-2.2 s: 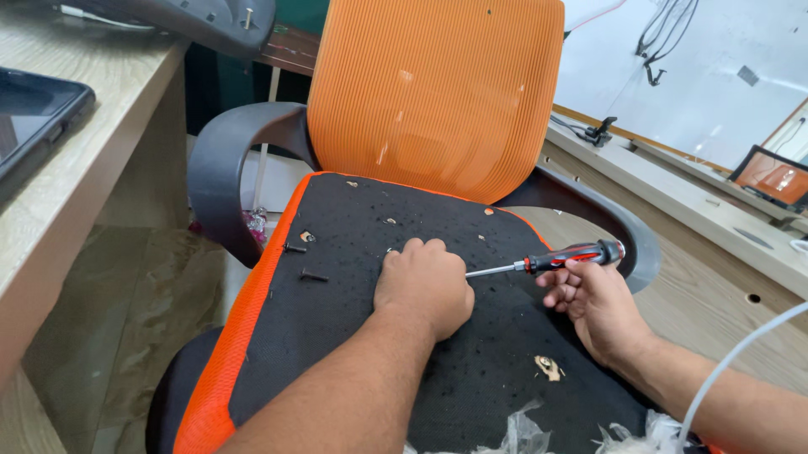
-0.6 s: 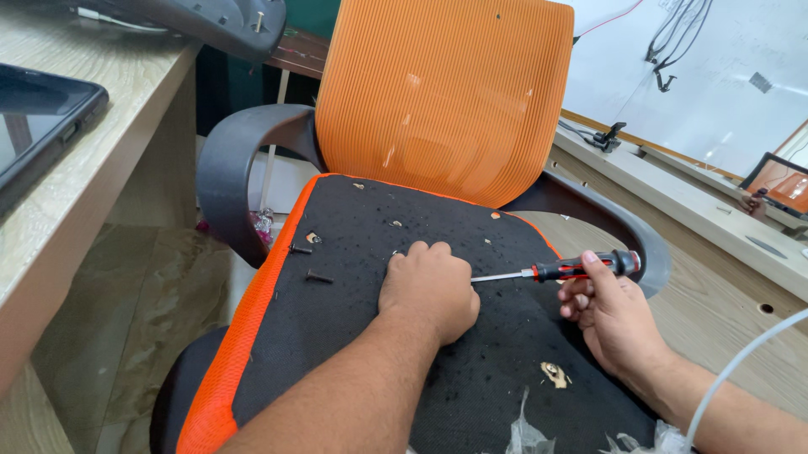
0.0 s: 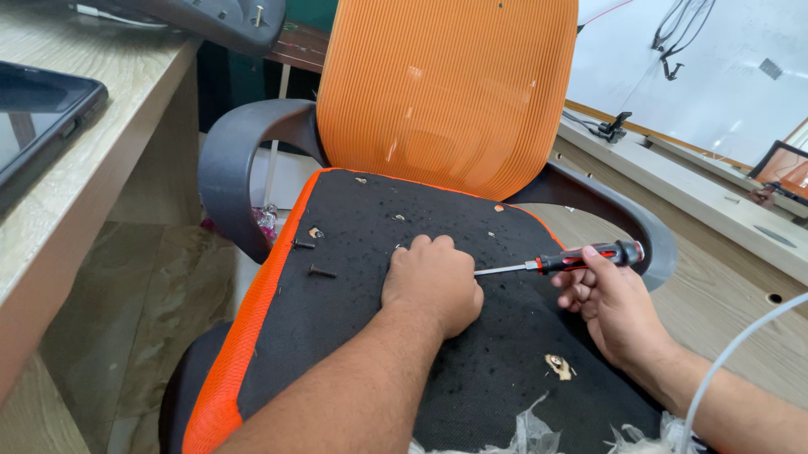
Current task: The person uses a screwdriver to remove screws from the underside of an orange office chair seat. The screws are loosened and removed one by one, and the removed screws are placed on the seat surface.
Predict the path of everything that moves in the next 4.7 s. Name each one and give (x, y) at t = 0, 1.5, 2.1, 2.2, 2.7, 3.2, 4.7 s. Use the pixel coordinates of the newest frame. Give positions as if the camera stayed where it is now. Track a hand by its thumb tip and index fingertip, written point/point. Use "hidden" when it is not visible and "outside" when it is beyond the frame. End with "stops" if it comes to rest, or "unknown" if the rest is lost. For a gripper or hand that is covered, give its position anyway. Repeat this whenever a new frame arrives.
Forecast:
right hand: (592, 252)/(572, 272) (591, 249)/(574, 268) (597, 244)/(579, 264) (600, 255)/(572, 259) (593, 252)/(584, 280) (592, 250)/(578, 270) (595, 257)/(590, 250)

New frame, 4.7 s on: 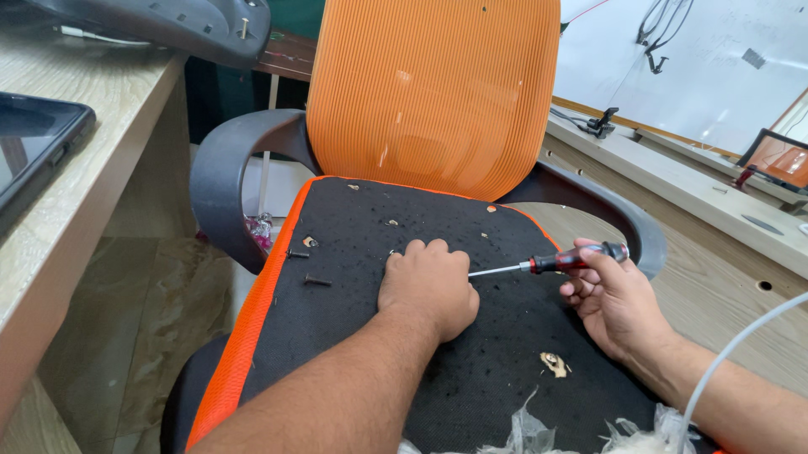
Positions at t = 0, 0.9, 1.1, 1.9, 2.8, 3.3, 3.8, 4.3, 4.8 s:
right hand: (588, 253)/(583, 246) (585, 245)/(577, 259) (588, 257)/(581, 246) (583, 251)/(576, 250) (581, 241)/(576, 248) (567, 231)/(567, 242) (580, 228)/(575, 238) (574, 227)/(571, 246) (569, 224)/(570, 237)

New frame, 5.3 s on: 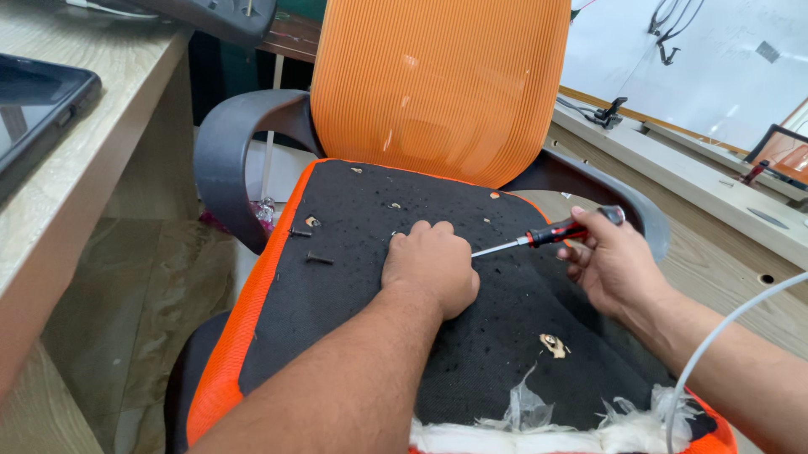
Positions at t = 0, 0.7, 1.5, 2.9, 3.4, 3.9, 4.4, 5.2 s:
red and black screwdriver: (554, 232) (558, 232) (554, 237) (559, 248) stops
right hand: (577, 208)/(582, 219) (584, 206)/(587, 208) (578, 221)/(580, 231) (593, 229)/(574, 246) (595, 230)/(574, 248) (591, 234)/(580, 254) (597, 240)/(582, 245) (590, 244)/(588, 233)

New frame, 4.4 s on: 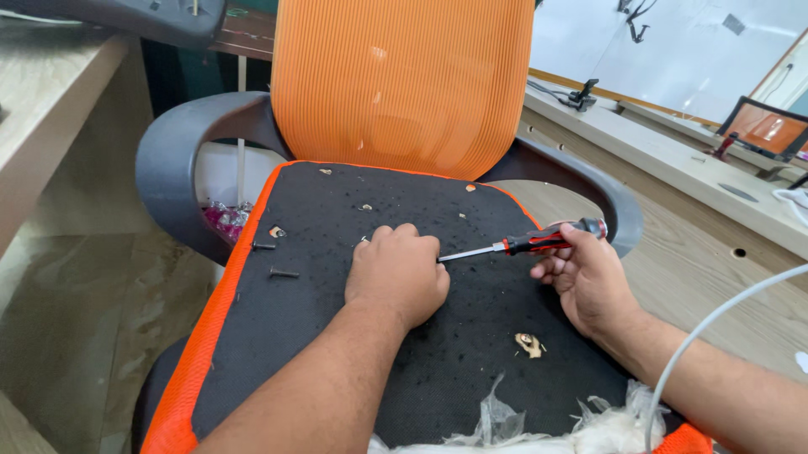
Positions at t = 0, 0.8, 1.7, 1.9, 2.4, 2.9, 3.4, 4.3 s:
right hand: (570, 231)/(556, 237) (563, 235)/(561, 224) (564, 234)/(559, 227) (563, 235)/(558, 227) (563, 234)/(557, 229) (562, 233)/(557, 224) (558, 234)/(564, 222) (554, 237)/(548, 227)

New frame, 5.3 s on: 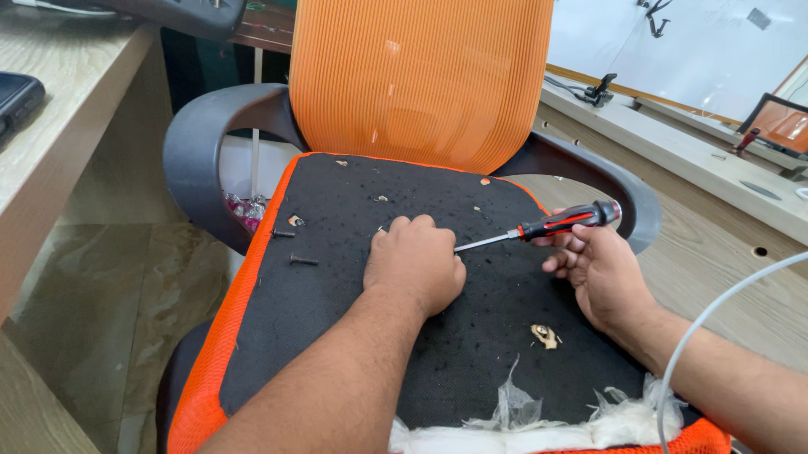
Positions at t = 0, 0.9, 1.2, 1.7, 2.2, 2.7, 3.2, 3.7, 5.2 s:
right hand: (583, 230)/(562, 228) (570, 230)/(556, 228) (570, 230)/(555, 225) (566, 223)/(562, 244) (568, 222)/(555, 239) (570, 222)/(556, 239) (562, 234)/(553, 221) (565, 220)/(561, 238) (571, 226)/(558, 217)

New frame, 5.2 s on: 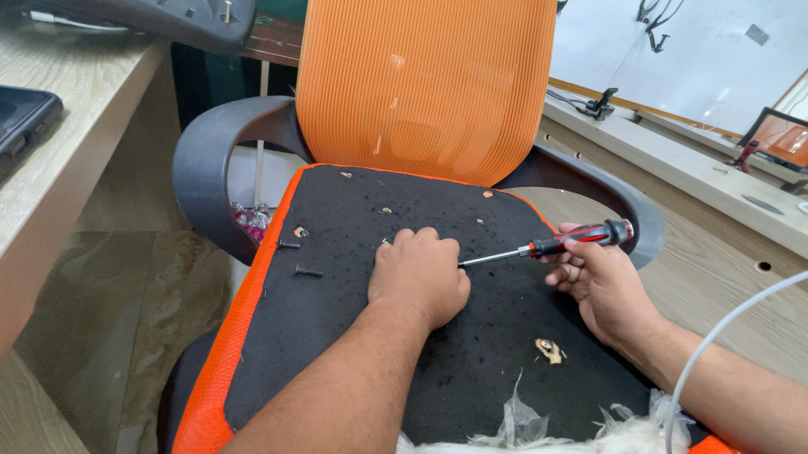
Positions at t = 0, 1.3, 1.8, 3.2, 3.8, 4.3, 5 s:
right hand: (575, 239)/(562, 230) (577, 234)/(562, 251) (583, 234)/(564, 253) (577, 248)/(562, 240) (574, 230)/(561, 248) (573, 235)/(561, 254) (566, 234)/(555, 242)

